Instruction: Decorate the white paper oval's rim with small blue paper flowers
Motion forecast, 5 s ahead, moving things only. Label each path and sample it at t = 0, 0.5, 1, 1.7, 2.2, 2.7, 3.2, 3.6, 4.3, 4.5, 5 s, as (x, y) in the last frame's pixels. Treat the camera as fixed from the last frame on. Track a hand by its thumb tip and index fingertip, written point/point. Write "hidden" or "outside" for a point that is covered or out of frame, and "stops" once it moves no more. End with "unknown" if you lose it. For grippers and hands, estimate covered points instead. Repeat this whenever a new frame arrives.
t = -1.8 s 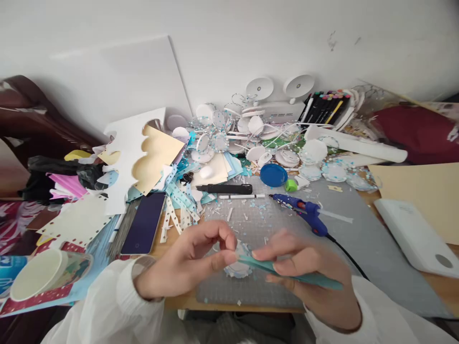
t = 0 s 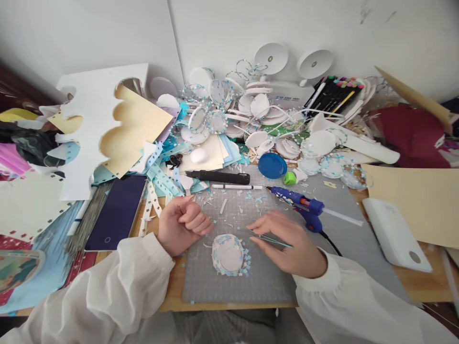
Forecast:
teal tweezers: (271, 240) (275, 226) (260, 212) (256, 213) (259, 216) (260, 216) (260, 215) (260, 213) (224, 264) (219, 267) (202, 249)
small blue paper flower: hidden hidden (230, 218) (226, 218) (226, 219) (224, 216) (225, 217) (227, 217) (212, 214) (212, 215) (212, 208)
left hand: (195, 198)/(180, 221) (196, 198)/(180, 220) (224, 221)/(229, 223) (226, 221)/(225, 225) (227, 221)/(226, 224) (222, 215)/(222, 220) (225, 219)/(221, 222) (225, 220)/(223, 223) (221, 233)/(198, 248) (219, 227)/(192, 241) (214, 222)/(193, 233)
right hand: (256, 238)/(256, 240) (257, 225)/(262, 227) (254, 212)/(261, 214) (248, 211)/(256, 215) (248, 215)/(254, 216) (250, 215)/(257, 216) (250, 214)/(256, 215) (252, 212)/(259, 214) (223, 261)/(212, 264) (217, 262)/(207, 260) (315, 233)/(332, 218)

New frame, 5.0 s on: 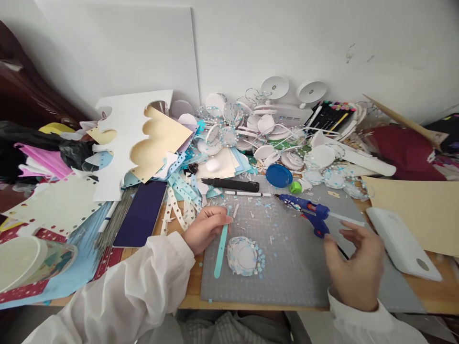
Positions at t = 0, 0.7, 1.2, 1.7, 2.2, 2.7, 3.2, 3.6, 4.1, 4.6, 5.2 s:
teal tweezers: (222, 245) (224, 247) (223, 251) (224, 252) (224, 252) (223, 251) (225, 253) (231, 252) (234, 245) (279, 197) (264, 213)
white paper oval with blue flower rim: (244, 256) (244, 256) (244, 256) (244, 256) (244, 256) (244, 256) (244, 256) (244, 256) (244, 256) (244, 256) (251, 263)
blue hot glue gun: (308, 210) (336, 200) (284, 209) (279, 210) (279, 210) (280, 209) (319, 206) stops
small blue paper flower: (230, 208) (234, 212) (237, 218) (238, 220) (239, 220) (238, 219) (236, 216) (232, 215) (242, 211) (252, 207) (243, 231)
left hand: (233, 220)/(213, 231) (236, 227)/(222, 237) (238, 233)/(218, 237) (239, 235)/(218, 237) (239, 235)/(218, 237) (238, 234)/(218, 238) (239, 231)/(226, 242) (238, 222)/(213, 233) (233, 214)/(213, 226) (236, 231)/(235, 251) (242, 269)/(250, 270)
right hand: (324, 236)/(339, 222) (309, 207)/(327, 216) (275, 217)/(283, 222) (276, 217)/(282, 225) (276, 217)/(283, 226) (277, 214)/(281, 217) (312, 216)/(319, 212) (316, 249)/(316, 239) (231, 230)/(222, 228) (273, 195)/(269, 196) (260, 212)/(256, 215)

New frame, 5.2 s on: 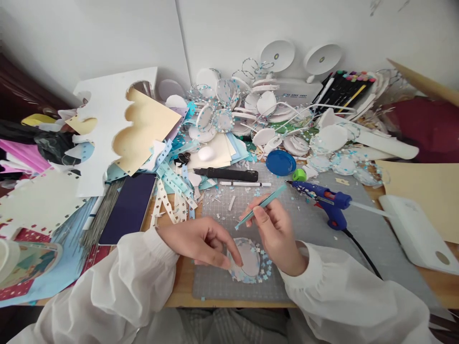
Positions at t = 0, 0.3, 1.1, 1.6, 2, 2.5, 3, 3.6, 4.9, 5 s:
teal tweezers: (261, 206) (275, 205) (277, 204) (273, 204) (273, 204) (264, 203) (262, 206) (262, 204) stops
white paper oval with blue flower rim: (247, 260) (240, 262) (241, 250) stops
small blue paper flower: (237, 227) (240, 217) (250, 230) (247, 231) (247, 231) (247, 233) (247, 235) (247, 230) stops
left hand: (233, 271)/(244, 270) (241, 271)/(250, 258) (240, 247)/(235, 247) (239, 247)/(235, 248) (240, 249)/(235, 249) (239, 250)/(235, 250) (238, 252)/(235, 250) (238, 244)/(235, 245) stops
right hand: (256, 206)/(252, 209) (264, 204)/(259, 206) (270, 208)/(263, 209) (266, 208)/(260, 210) (266, 208)/(260, 211) (258, 204)/(253, 210) stops

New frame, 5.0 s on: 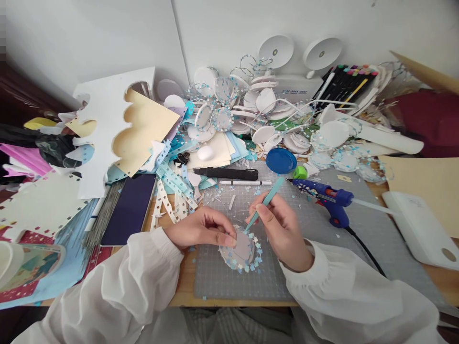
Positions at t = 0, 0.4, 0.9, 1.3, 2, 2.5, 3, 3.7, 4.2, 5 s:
teal tweezers: (265, 203) (266, 203) (266, 202) (265, 201) (263, 202) (262, 202) (283, 188) (271, 191) (267, 191) (300, 233)
white paper oval with blue flower rim: (240, 247) (240, 246) (239, 245) (240, 244) (230, 220) (230, 221) (235, 224) (234, 220) (232, 216) (242, 217)
small blue paper flower: (245, 230) (246, 229) (246, 229) (245, 227) (240, 223) (239, 223) hidden hidden hidden hidden
left hand: (239, 246)/(234, 245) (238, 247)/(233, 245) (238, 245)/(234, 242) (239, 244)/(233, 243) (232, 211)/(228, 223) (238, 224)/(234, 225) (233, 226)/(231, 226) (240, 229)/(241, 214) (247, 245)/(237, 202) (239, 256)/(238, 239)
right hand: (258, 205)/(254, 208) (259, 205)/(254, 208) (259, 205)/(256, 208) (260, 201)/(256, 205) (258, 202)/(253, 204) (257, 204)/(252, 205) (279, 185)/(275, 187) (269, 184)/(266, 191) (266, 189)/(262, 193) (264, 228)/(271, 223)

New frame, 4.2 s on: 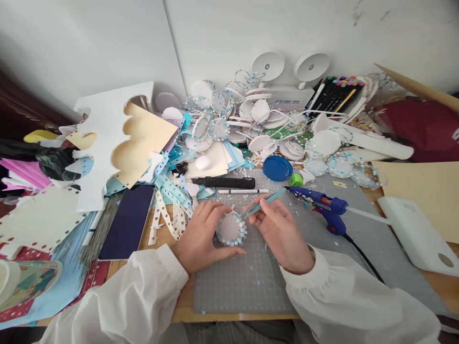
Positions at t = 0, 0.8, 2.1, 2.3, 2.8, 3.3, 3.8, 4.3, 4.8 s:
teal tweezers: (264, 203) (295, 247) (279, 213) (272, 231) (270, 222) (278, 209) (275, 208) (265, 228) (280, 199)
white paper oval with blue flower rim: (230, 227) (240, 231) (239, 273) (239, 273) (239, 273) (239, 273) (245, 265) (242, 266) (231, 268)
left hand: (246, 256)/(235, 213) (238, 268)/(236, 252) (242, 298)/(250, 247) (230, 237)/(233, 223) (222, 218)/(224, 224) (216, 211)/(211, 200) (238, 257)/(238, 258) (231, 237)/(228, 243) (217, 236)/(203, 247)
right hand: (263, 201)/(259, 204) (261, 240)/(267, 237) (260, 214)/(266, 212) (249, 233)/(255, 232) (252, 224)/(257, 220) (265, 206)/(267, 212) (266, 203)/(263, 211) (241, 242)/(236, 236) (268, 199)/(270, 210)

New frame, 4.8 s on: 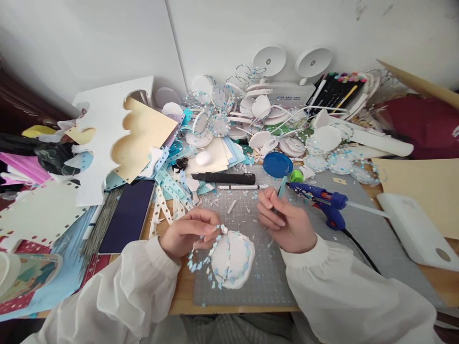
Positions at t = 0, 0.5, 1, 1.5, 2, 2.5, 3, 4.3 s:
teal tweezers: (280, 192) (273, 201) (266, 208) (263, 199) (279, 189) (267, 198) (269, 199) (272, 198)
white paper oval with blue flower rim: (232, 258) (235, 228) (237, 204) (238, 212) (253, 194) (239, 207) (240, 201) (244, 208)
left hand: (217, 228)/(204, 240) (209, 210)/(201, 226) (212, 203)/(223, 211) (222, 222)/(227, 203) (228, 222)/(231, 223) (219, 211)/(222, 209) (237, 247)/(248, 227) (203, 190)/(204, 188)
right hand: (269, 193)/(270, 204) (265, 203)/(249, 202) (250, 208)/(249, 209) (247, 207)/(254, 213) (263, 195)/(269, 203) (251, 204)/(253, 210) (253, 202)/(247, 203) (254, 201)/(265, 214)

